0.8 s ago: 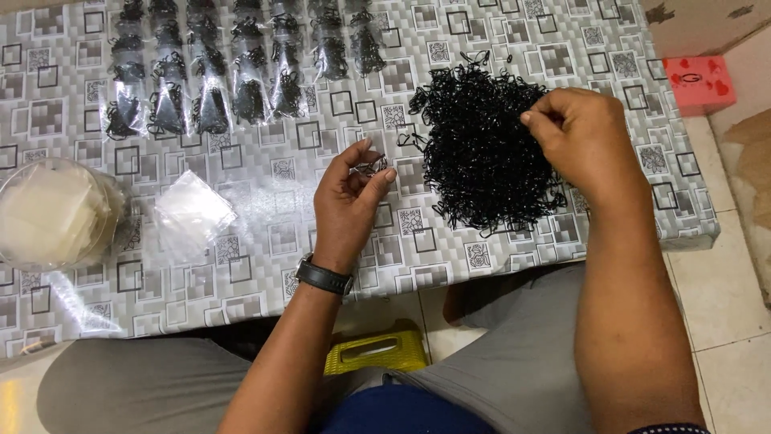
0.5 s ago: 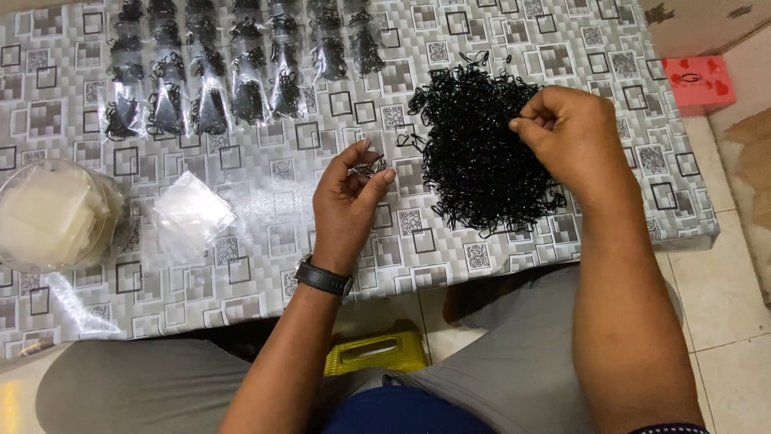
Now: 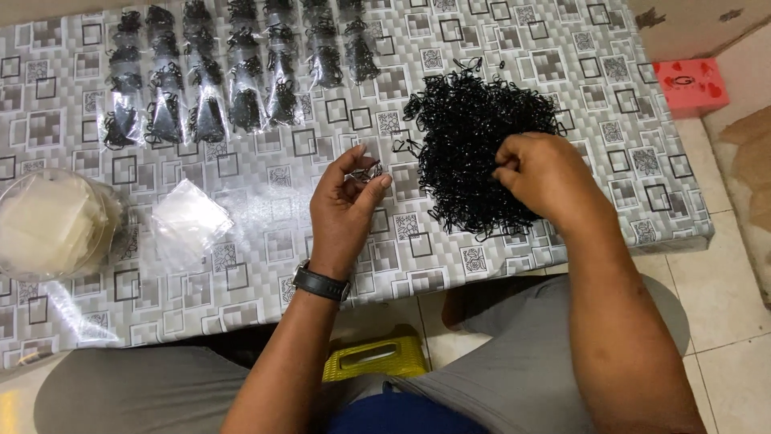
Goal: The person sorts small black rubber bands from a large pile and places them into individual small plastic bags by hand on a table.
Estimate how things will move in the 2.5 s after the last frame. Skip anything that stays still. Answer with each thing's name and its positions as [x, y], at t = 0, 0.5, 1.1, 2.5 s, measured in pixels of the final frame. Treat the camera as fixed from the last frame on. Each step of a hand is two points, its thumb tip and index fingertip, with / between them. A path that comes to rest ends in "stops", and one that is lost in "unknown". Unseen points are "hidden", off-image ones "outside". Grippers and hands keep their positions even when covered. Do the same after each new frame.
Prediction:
small clear plastic bag with black rubber bands: [365, 176] [384, 178] [391, 175] [405, 171]
left hand: [386, 180]/[361, 148] [405, 189]/[384, 150] [404, 188]/[382, 148] [412, 193]/[391, 151]
right hand: [501, 179]/[501, 166] [457, 149]/[453, 137] [459, 153]/[450, 147] [443, 151]/[432, 140]

